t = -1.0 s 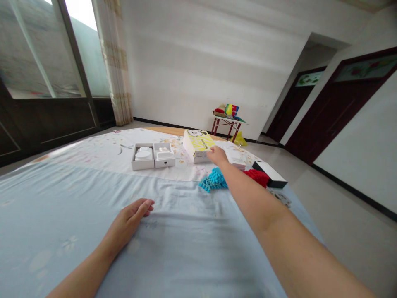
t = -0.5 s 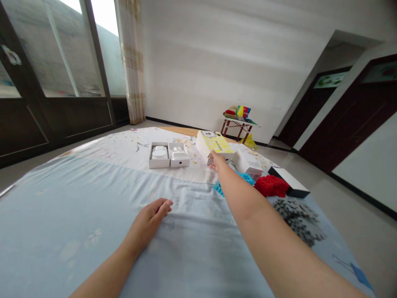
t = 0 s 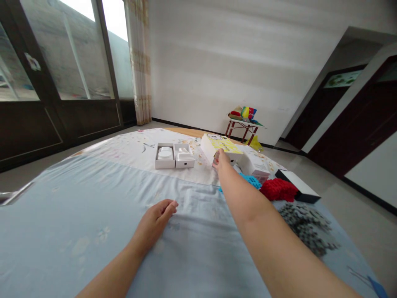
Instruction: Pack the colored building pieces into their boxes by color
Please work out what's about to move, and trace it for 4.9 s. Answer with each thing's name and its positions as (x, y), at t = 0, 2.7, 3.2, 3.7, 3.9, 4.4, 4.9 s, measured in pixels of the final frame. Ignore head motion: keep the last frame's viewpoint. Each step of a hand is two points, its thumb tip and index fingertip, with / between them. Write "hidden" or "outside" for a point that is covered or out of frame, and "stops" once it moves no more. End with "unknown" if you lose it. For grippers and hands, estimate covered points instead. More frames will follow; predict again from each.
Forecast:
pile of grey building pieces: (307, 227) (307, 227) (309, 222) (297, 225) (280, 232) (269, 241) (269, 241)

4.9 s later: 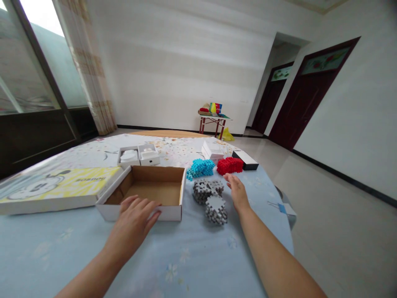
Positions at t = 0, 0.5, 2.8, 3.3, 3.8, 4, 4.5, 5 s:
white cardboard box with brown interior: (148, 193) (151, 207) stops
grey lattice building pieces: hidden hidden hidden (216, 184) (217, 184) (218, 172) (142, 192) (134, 199)
left hand: (160, 212)/(162, 207) (127, 180)/(127, 180) (118, 192)/(120, 196) (117, 194)/(119, 195) unknown
right hand: (231, 177)/(225, 175) (212, 188)/(210, 170) (211, 207)/(211, 189) (222, 189)/(211, 175) (220, 192)/(212, 177) (216, 182)/(214, 165) (138, 208)/(136, 185) (148, 190)/(148, 177)

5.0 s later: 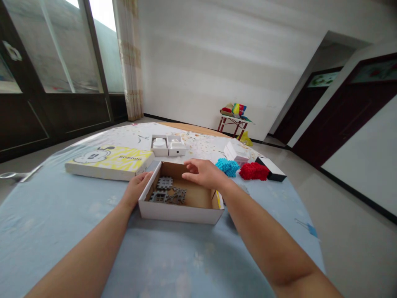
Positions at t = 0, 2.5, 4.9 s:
right hand: (184, 177)/(183, 165) (220, 176)/(218, 165) (202, 196)/(199, 182)

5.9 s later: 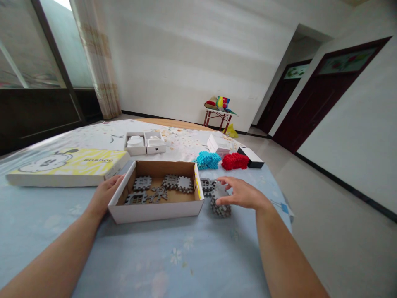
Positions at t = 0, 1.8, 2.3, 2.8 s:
grey solid square building pieces: (221, 193) (185, 196) stops
right hand: (219, 202)/(217, 179) (199, 183)/(195, 170) (204, 184)/(200, 176) (185, 186)/(182, 185)

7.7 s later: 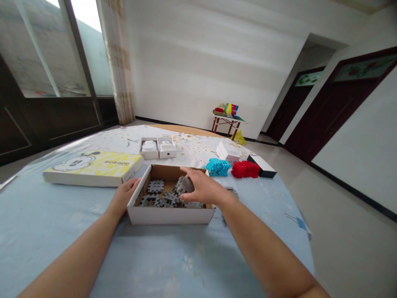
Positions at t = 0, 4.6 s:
small stack of grey building pieces: (184, 187) (195, 195)
right hand: (184, 198)/(181, 168) (230, 222)/(223, 206)

